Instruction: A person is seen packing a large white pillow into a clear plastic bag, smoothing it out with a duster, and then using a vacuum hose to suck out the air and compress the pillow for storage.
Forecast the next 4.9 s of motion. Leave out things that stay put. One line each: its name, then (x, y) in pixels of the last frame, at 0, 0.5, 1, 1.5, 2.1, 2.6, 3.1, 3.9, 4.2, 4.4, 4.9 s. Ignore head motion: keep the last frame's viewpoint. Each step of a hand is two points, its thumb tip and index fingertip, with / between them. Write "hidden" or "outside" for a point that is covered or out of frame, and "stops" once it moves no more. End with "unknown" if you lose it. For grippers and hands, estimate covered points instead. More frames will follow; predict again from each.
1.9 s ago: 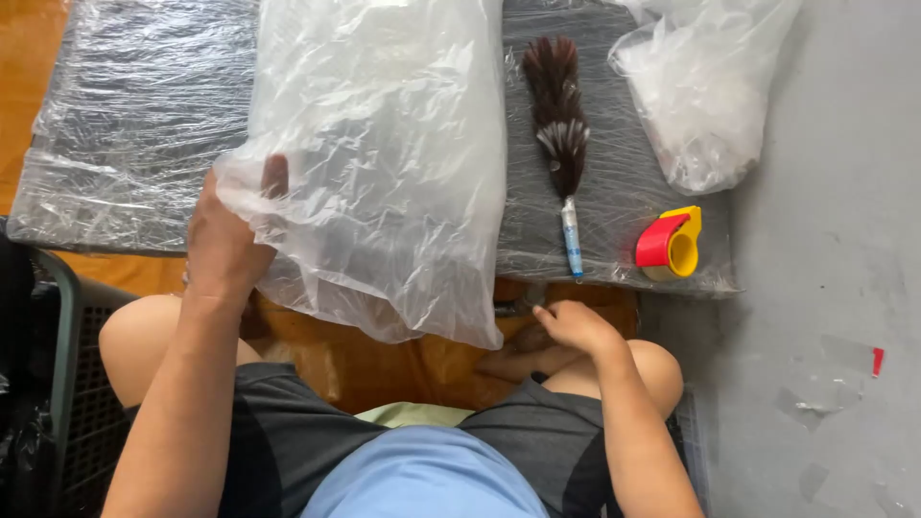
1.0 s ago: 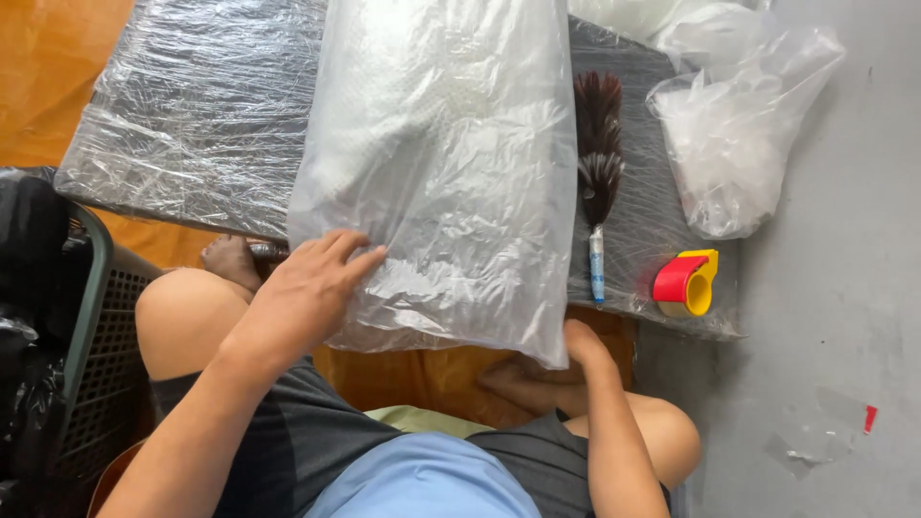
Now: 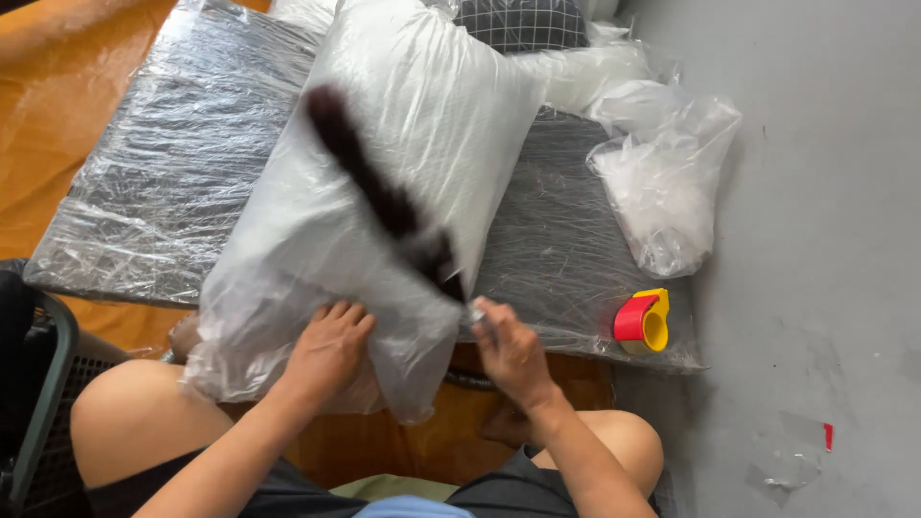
white pillow in clear plastic bag: (381, 194) (386, 200) (385, 203) (379, 195) (377, 206) (391, 208) (472, 192) (394, 234) (395, 220) stops
brown feather duster: (407, 227) (485, 150) (452, 108) (325, 144) (374, 323) (502, 230) (184, 120) (518, 154) (409, 246) (584, 179) (320, 134)
left hand: (364, 341)/(363, 338) (324, 325)/(331, 316) (373, 305)/(344, 304) (372, 317)/(347, 307) (139, 216)/(159, 222) (327, 237)/(251, 233) (283, 242)/(307, 269) (410, 361)/(352, 288) (378, 346)/(334, 286) (378, 341)/(333, 285) (380, 334)/(335, 286)
right hand: (477, 328)/(477, 305) (514, 270)/(515, 265) (528, 166)/(539, 160) (423, 243)/(424, 210) (468, 392)/(471, 379) (436, 320)/(450, 312) (353, 262)/(378, 258) (547, 268)/(555, 244) (506, 310)/(505, 280) (594, 229)/(609, 217) (447, 190)/(436, 152)

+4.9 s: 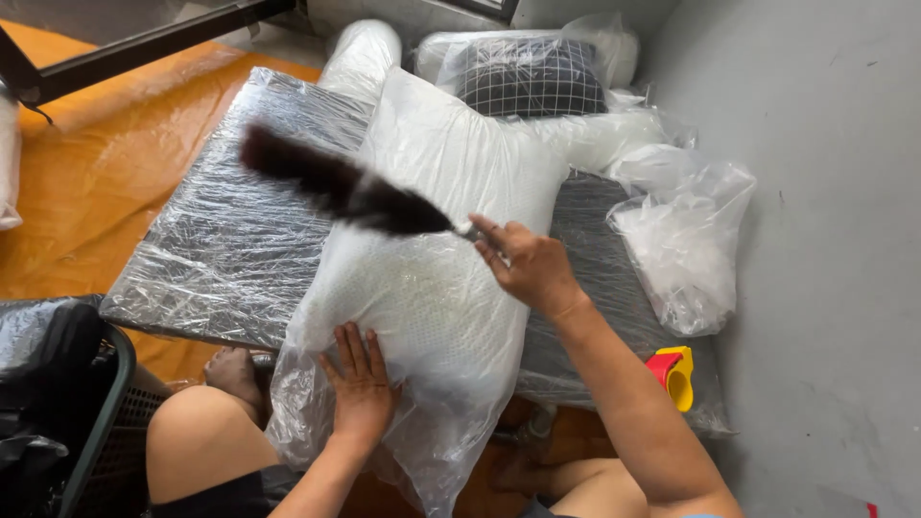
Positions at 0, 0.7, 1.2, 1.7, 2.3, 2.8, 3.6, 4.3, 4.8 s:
white pillow in clear plastic bag: (429, 266) (438, 271) (438, 271) (440, 280) (441, 271) (446, 260) (461, 259) (464, 264) (456, 264)
brown feather duster: (371, 199) (425, 406) (469, 297) (497, 218) (597, 243) (599, 266) stops
vacuum hose with gray nozzle: (530, 427) (530, 427) (530, 427) (530, 427) (530, 427) (530, 427) (530, 427) (479, 467) (453, 410)
left hand: (408, 379)/(370, 332) (195, 313)/(203, 313) (366, 307)/(310, 267) (385, 327)/(327, 276) (374, 312)/(305, 275) (380, 281)/(353, 285) (424, 356)/(432, 347) (414, 306)/(404, 297) (426, 429)/(424, 422)
right hand: (479, 248)/(471, 214) (525, 462)/(528, 451) (533, 396)/(538, 381) (553, 289)/(561, 284) (612, 308)/(623, 304) (484, 363)/(518, 338) (519, 397)/(531, 397) (481, 497)/(491, 475) (399, 418)/(421, 376)

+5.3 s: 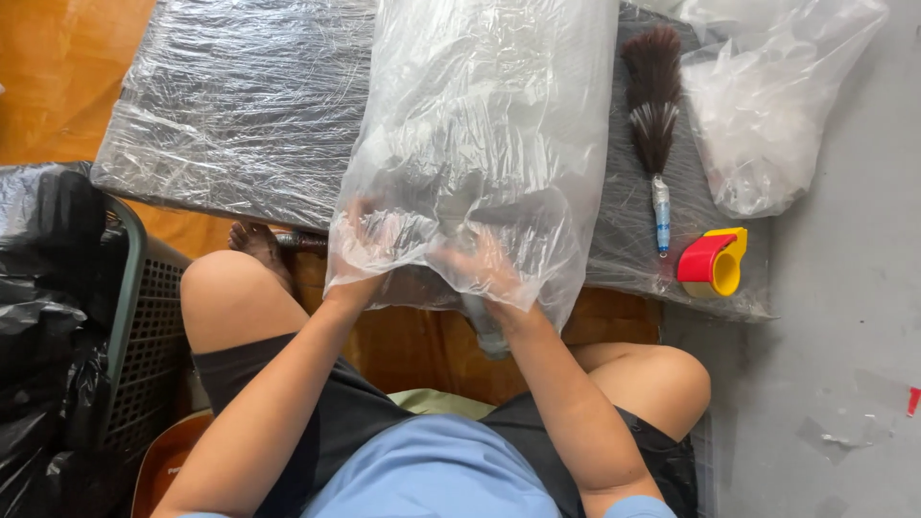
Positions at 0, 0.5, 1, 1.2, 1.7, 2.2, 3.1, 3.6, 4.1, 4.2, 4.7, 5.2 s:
white pillow in clear plastic bag: (486, 115) (500, 143) (496, 137) (495, 129) (492, 121) (492, 121) (497, 122) (500, 128) (502, 119) (504, 118) (500, 129) (501, 128)
vacuum hose with gray nozzle: (475, 295) (523, 297) (476, 315) (478, 302) (456, 297) (446, 287) (441, 300) (448, 312) (456, 313) stops
left hand: (391, 237)/(364, 204) (418, 281)/(419, 254) (409, 269)/(383, 236) (413, 284)/(397, 250) (413, 241)/(407, 238) (417, 243)/(409, 253) (443, 276)/(410, 238) (459, 287)/(423, 247) (466, 291)/(437, 258) (465, 291)/(433, 256) (470, 299)/(449, 268) (441, 289)/(434, 271)
right hand: (455, 218)/(441, 216) (481, 261)/(513, 245) (416, 306)/(440, 269) (425, 283)/(448, 251) (420, 258)/(433, 227) (428, 258)/(449, 226) (451, 240)/(460, 237) (471, 272)/(477, 269) (478, 247)/(470, 230) (478, 256)/(468, 245) (461, 321)/(490, 295) (447, 311)/(493, 259)

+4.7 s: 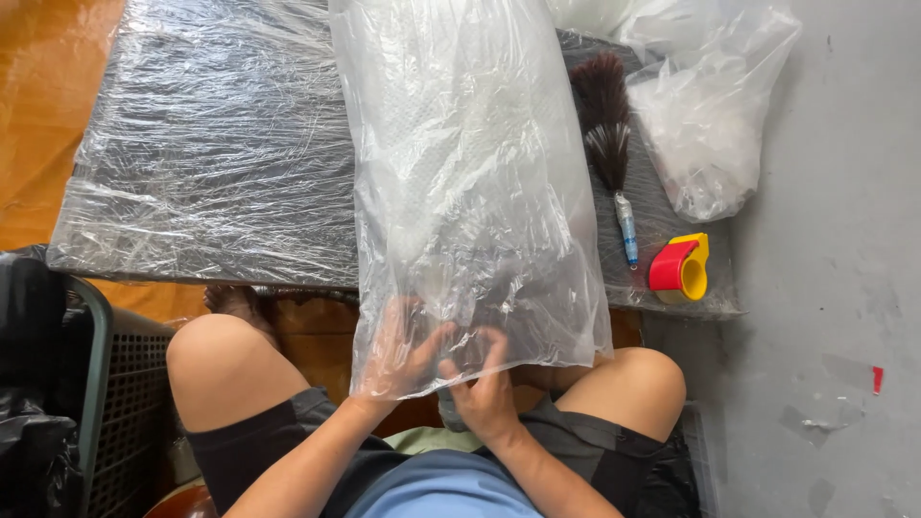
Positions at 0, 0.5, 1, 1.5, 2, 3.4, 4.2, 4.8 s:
left hand: (453, 335)/(428, 305) (423, 329)/(414, 311) (425, 353)/(415, 316) (404, 291)/(347, 275) (427, 280)/(424, 290) (471, 314)/(443, 304) (460, 315)/(441, 302) (463, 317)/(435, 301)
right hand: (447, 359)/(472, 327) (432, 350)/(471, 292) (431, 329)/(456, 285) (425, 323)/(455, 283) (421, 319)/(448, 280) (470, 327)/(473, 317) (583, 295)/(602, 305) (512, 324)/(522, 307)

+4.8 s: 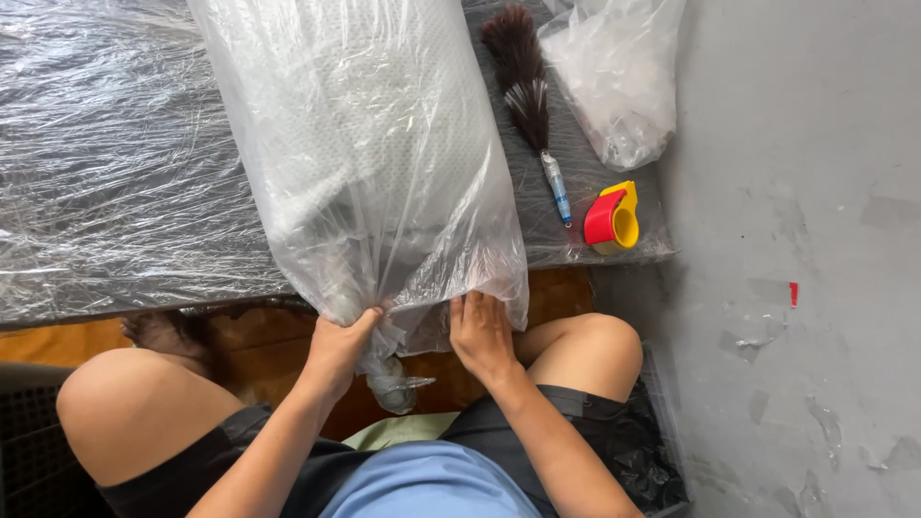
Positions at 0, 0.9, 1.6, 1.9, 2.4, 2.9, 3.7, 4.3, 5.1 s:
white pillow in clear plastic bag: (367, 137) (372, 137) (370, 139) (375, 135) (374, 141) (365, 111) (358, 102) (354, 100) (372, 111)
vacuum hose with gray nozzle: (374, 353) (377, 360) (378, 362) (391, 359) (383, 361) (390, 361) (385, 362) (391, 369) (393, 367)
left hand: (399, 308)/(371, 295) (396, 306)/(370, 291) (399, 305)/(371, 293) (417, 300)/(388, 291) (407, 303)/(380, 286) (404, 306)/(382, 286) (388, 303)/(373, 270) (372, 318)/(356, 290) (314, 171)/(256, 164)
right hand: (457, 304)/(466, 284) (432, 297)/(429, 277) (435, 321)/(419, 295) (406, 336)/(396, 328) (470, 265)/(471, 272) (406, 275)/(407, 270) (327, 303)/(353, 276) (326, 303)/(322, 312) (358, 316)/(368, 320)

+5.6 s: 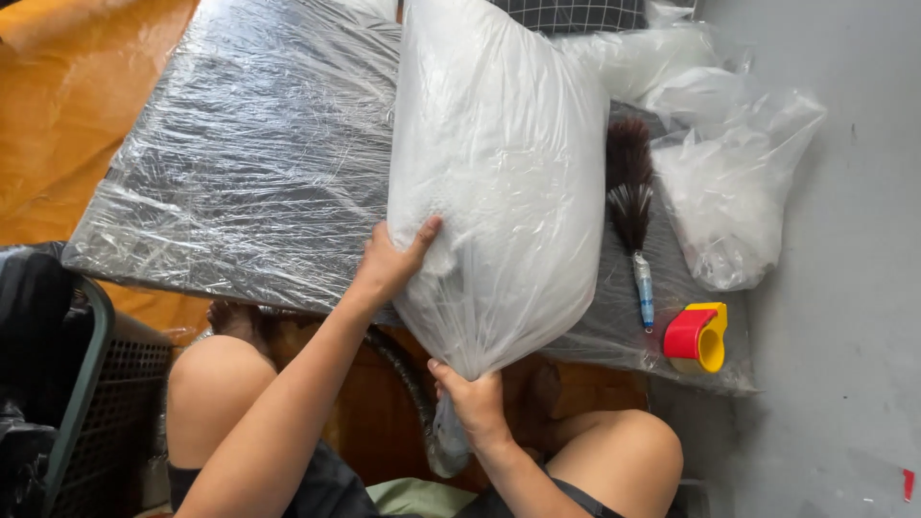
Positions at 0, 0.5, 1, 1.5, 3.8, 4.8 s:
white pillow in clear plastic bag: (497, 180) (498, 184) (499, 186) (498, 184) (504, 196) (501, 202)
vacuum hose with gray nozzle: (446, 424) (440, 420) (438, 417) (419, 428) (429, 434) (404, 352)
left hand: (437, 218)/(383, 215) (434, 219)/(409, 227) (439, 215)/(418, 238) (440, 218)/(417, 239) (149, 456)/(117, 461) (487, 251)/(472, 188)
right hand: (432, 356)/(446, 360) (431, 364)/(412, 362) (424, 355)/(415, 364) (428, 350)/(423, 361) (420, 378)/(420, 384) (422, 381)/(426, 383)

